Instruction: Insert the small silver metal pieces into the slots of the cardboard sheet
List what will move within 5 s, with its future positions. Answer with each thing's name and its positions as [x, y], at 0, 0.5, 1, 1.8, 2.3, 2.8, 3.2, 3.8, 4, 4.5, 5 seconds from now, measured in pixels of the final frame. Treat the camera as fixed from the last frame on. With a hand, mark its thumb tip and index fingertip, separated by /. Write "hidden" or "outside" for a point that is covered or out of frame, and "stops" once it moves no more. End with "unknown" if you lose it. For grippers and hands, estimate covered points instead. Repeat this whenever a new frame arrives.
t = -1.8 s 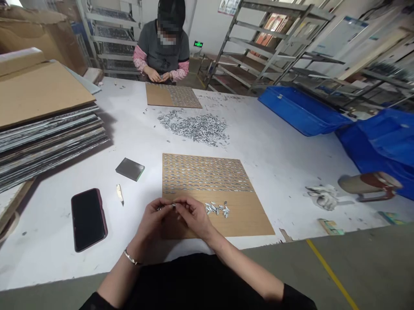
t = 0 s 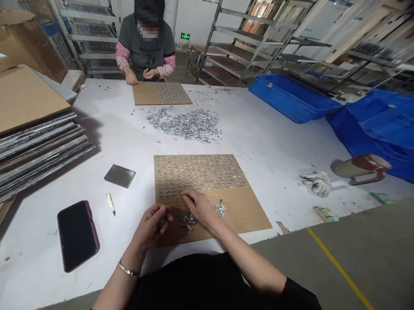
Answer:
handful of small silver metal pieces: [160, 224] [155, 223] [155, 222] [155, 220] [156, 222] [156, 225] [157, 221] [156, 220] [156, 220] [172, 218] [181, 205]
left hand: [167, 207]/[168, 212] [161, 206]/[162, 210] [161, 206]/[161, 209] [160, 206]/[165, 205] [166, 212]/[165, 210] [167, 210]/[164, 211] [165, 208]/[163, 209] [166, 208]/[163, 210] [165, 208]/[163, 210] [183, 211]/[177, 211] [190, 196]/[189, 193]
right hand: [185, 196]/[180, 196] [182, 193]/[180, 196] [180, 194]/[178, 196] [190, 202]/[186, 203] [188, 193]/[185, 194] [189, 214]/[188, 215] [194, 200]/[192, 201] [193, 192]/[190, 192] [193, 191]/[190, 193] [197, 202]/[194, 203] [211, 193]/[209, 194]

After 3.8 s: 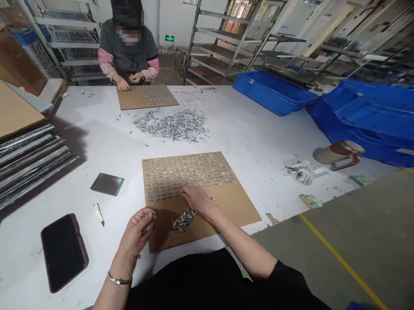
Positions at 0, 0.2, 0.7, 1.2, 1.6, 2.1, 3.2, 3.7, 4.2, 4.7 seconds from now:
handful of small silver metal pieces: [145, 228] [145, 228] [160, 224] [170, 209] [166, 210] [173, 216] [174, 216] [178, 218] stops
left hand: [154, 214]/[153, 216] [154, 215]/[153, 216] [171, 215]/[167, 216] [178, 199]/[178, 196] [173, 197]/[171, 202] [178, 205]/[180, 199] [184, 206]/[182, 203] [188, 206]/[183, 208] [183, 204]/[182, 206] [186, 207]/[183, 205]
right hand: [183, 194]/[181, 195] [184, 193]/[181, 195] [186, 204]/[183, 205] [199, 193]/[198, 195] [190, 192]/[188, 195] [184, 207]/[179, 208] [200, 188]/[198, 190] [195, 201]/[191, 202] [201, 188]/[199, 190] [204, 187]/[203, 187]

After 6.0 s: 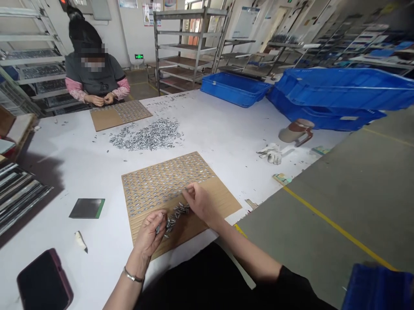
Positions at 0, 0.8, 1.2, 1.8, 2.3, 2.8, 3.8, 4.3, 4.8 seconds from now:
handful of small silver metal pieces: [158, 229] [158, 222] [156, 223] stops
right hand: [185, 192]/[185, 190] [195, 185]/[195, 191] [194, 186]/[194, 189] [188, 192]/[189, 201] [194, 196]/[197, 201] [202, 185]/[196, 185] [197, 184]/[196, 188] [198, 186]/[198, 187] [196, 203]/[192, 204]

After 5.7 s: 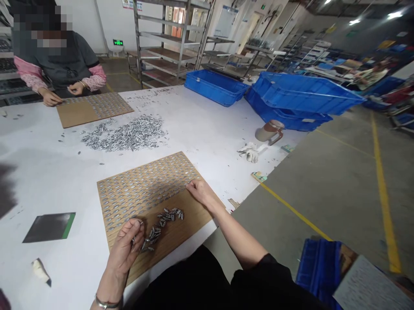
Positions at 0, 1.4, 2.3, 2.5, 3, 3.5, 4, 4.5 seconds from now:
handful of small silver metal pieces: [133, 240] [150, 238] [177, 213] [177, 213] [185, 217] [182, 215] [181, 216] [180, 219]
left hand: [139, 223]/[140, 227] [159, 222]/[157, 220] [184, 202]/[181, 201] [184, 202]/[181, 202] [194, 203]/[189, 208] [188, 206]/[188, 203] [185, 204]/[186, 206] [185, 205]/[182, 210]
right hand: [187, 184]/[191, 191] [195, 199]/[191, 199] [192, 182]/[190, 184] [192, 182]/[191, 184] [193, 202]/[187, 202] [200, 182]/[198, 183] [199, 179]/[196, 176] [196, 185]/[191, 186]

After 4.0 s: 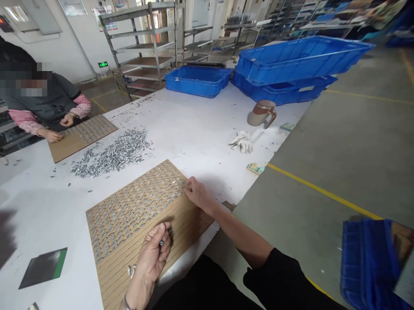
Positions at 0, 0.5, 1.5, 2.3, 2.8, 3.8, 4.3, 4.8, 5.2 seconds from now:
handful of small silver metal pieces: [163, 239] [159, 244] [163, 237] outside outside outside outside outside outside
left hand: [164, 226]/[170, 226] [163, 228]/[164, 233] [164, 224]/[169, 228] [111, 303]/[121, 308] unknown
right hand: [188, 189]/[185, 186] [182, 198]/[179, 199] [192, 185]/[191, 185] [125, 296]/[118, 293] [108, 296]/[113, 294] [107, 270]/[108, 274] [109, 270]/[109, 271] [129, 273]/[130, 277] [122, 277]/[125, 281]

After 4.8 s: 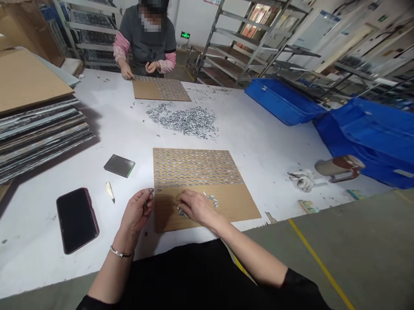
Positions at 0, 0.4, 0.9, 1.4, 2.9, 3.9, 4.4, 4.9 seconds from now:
right hand: [182, 201]/[180, 204] [171, 201]/[170, 205] [170, 203]/[168, 204] [167, 191]/[164, 192] [174, 189]/[173, 192] [189, 206]/[185, 207] [179, 189]/[177, 189] [183, 207]/[182, 209]

